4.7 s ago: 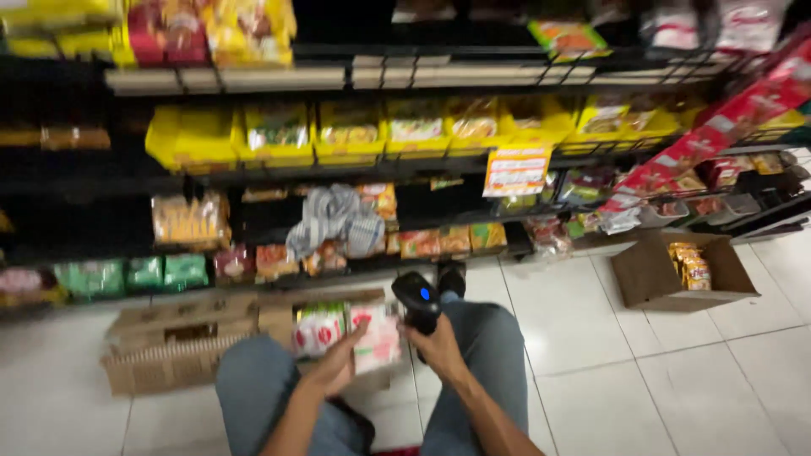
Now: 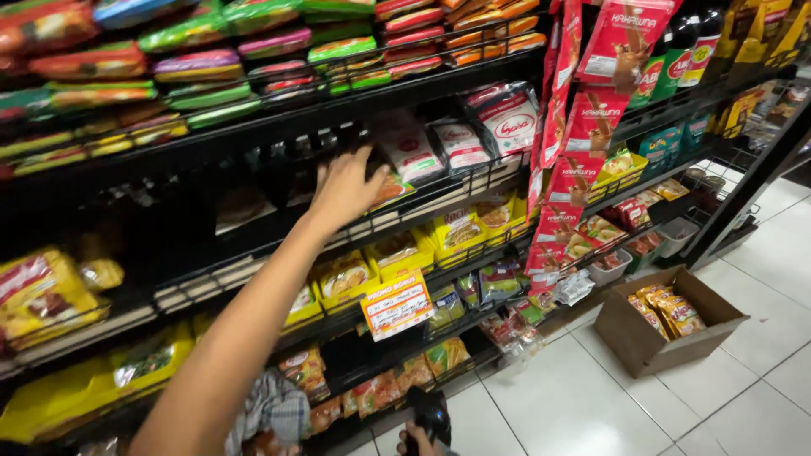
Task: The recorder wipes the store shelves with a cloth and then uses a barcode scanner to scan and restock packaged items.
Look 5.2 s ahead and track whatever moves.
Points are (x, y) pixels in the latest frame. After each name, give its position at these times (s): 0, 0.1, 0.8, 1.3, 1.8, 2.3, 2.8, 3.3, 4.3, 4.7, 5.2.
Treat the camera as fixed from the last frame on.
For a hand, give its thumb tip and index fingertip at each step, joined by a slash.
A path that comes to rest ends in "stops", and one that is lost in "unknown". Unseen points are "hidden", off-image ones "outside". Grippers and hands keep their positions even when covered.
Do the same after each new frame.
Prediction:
black barcode scanner: hidden (424, 413) (350, 446) (363, 447) (359, 449) outside outside outside outside outside outside
left hand: (384, 173)/(366, 165) (359, 207)/(351, 169) outside outside outside outside outside outside outside outside outside

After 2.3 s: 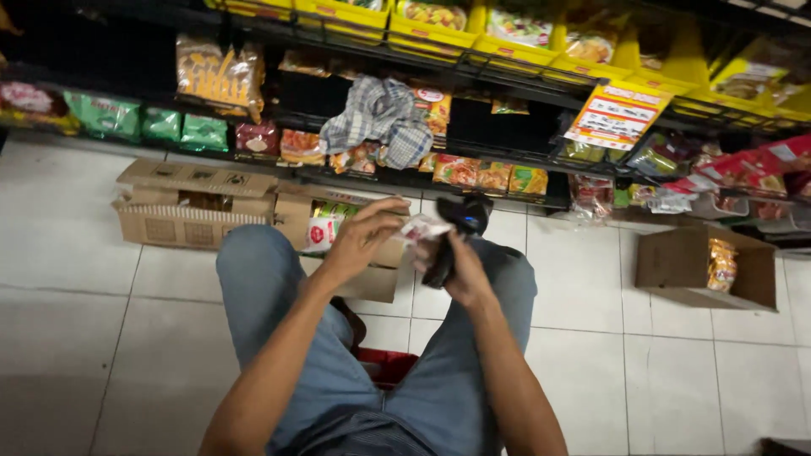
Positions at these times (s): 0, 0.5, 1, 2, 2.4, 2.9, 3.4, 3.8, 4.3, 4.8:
black barcode scanner: (456, 231) (460, 229) (453, 228) (442, 233) (447, 228) (420, 238) (411, 244) (412, 243) (437, 234) (448, 235)
white and red packet: (422, 229) (413, 241) (396, 231) (380, 213) (384, 222) (351, 199) (351, 199) (349, 199) (363, 207) (393, 268)
left hand: (390, 232)/(400, 224) (382, 253)/(399, 248) (369, 225)/(372, 216) (385, 233)/(384, 218) (375, 221)/(378, 221) (326, 189)/(347, 188) (324, 189)/(345, 187) (322, 190)/(346, 187) (336, 194)/(357, 193) (394, 254)/(413, 271)
right hand: (455, 228)/(435, 231) (453, 231)/(442, 231) (438, 237)/(438, 235) (419, 244)/(423, 239) (424, 242)/(433, 231) (412, 256)/(417, 256) (403, 263)/(411, 256) (404, 263)/(412, 263) (422, 250)/(423, 250) (430, 251)/(433, 247)

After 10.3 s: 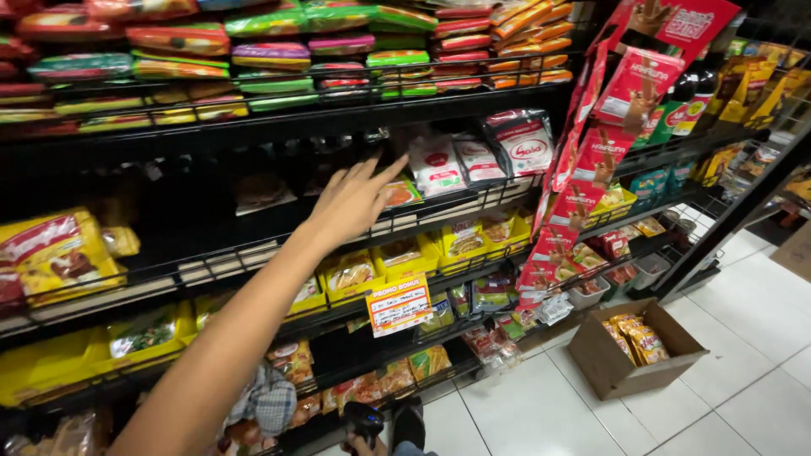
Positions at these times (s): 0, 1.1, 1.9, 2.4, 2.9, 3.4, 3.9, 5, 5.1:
black barcode scanner: (362, 424) (334, 450) (319, 453) (325, 453) (322, 453) (321, 452) (332, 453) outside outside
left hand: (390, 193)/(403, 156) outside outside outside outside outside outside outside outside
right hand: (351, 432)/(356, 416) (325, 455)/outside outside outside outside outside outside outside outside

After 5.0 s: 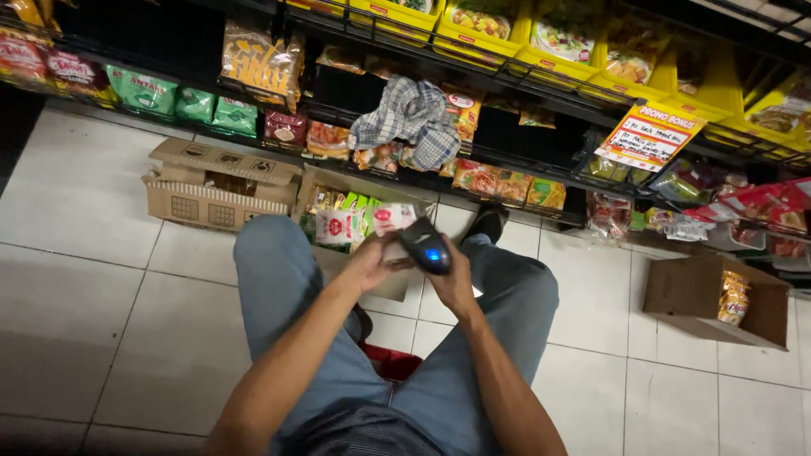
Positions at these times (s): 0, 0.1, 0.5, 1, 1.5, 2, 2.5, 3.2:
black barcode scanner: (426, 247) (455, 237) (464, 238) (458, 238) (435, 253) (435, 253) (452, 239) (425, 273)
white and red packet: (392, 220) (393, 220) (405, 219) (392, 216) (377, 207) (377, 205) (388, 215) (397, 249)
left hand: (390, 229)/(401, 228) (393, 227)/(405, 222) (397, 228)/(408, 220) (380, 214)/(402, 213) (359, 197)/(388, 197) (359, 197)/(384, 196) (368, 207)/(393, 205) (403, 250)/(428, 268)
right hand: (416, 268)/(425, 247) (426, 251)/(432, 245) (438, 249)/(450, 239) (439, 249)/(442, 246) (421, 272)/(424, 275) (423, 271)/(425, 275) (434, 253)/(433, 245) (437, 290)/(451, 253)

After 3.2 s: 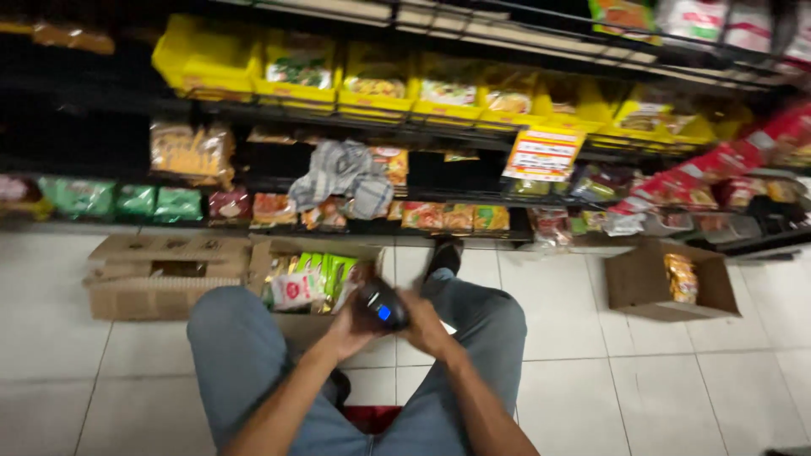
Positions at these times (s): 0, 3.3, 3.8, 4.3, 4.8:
black barcode scanner: (380, 308) (476, 264) (453, 276) (433, 276) (444, 282)
white and red packet: (354, 289) (775, 7) hidden hidden hidden
left hand: (360, 289)/(387, 301) (637, 172)/(690, 125) (321, 304)/(312, 298) (351, 316)/(348, 309) (366, 289)/(366, 288)
right hand: (395, 322)/(402, 284) (457, 264)/(467, 251) (447, 271)/(445, 267) (421, 277)/(422, 275) (435, 281)/(435, 282)

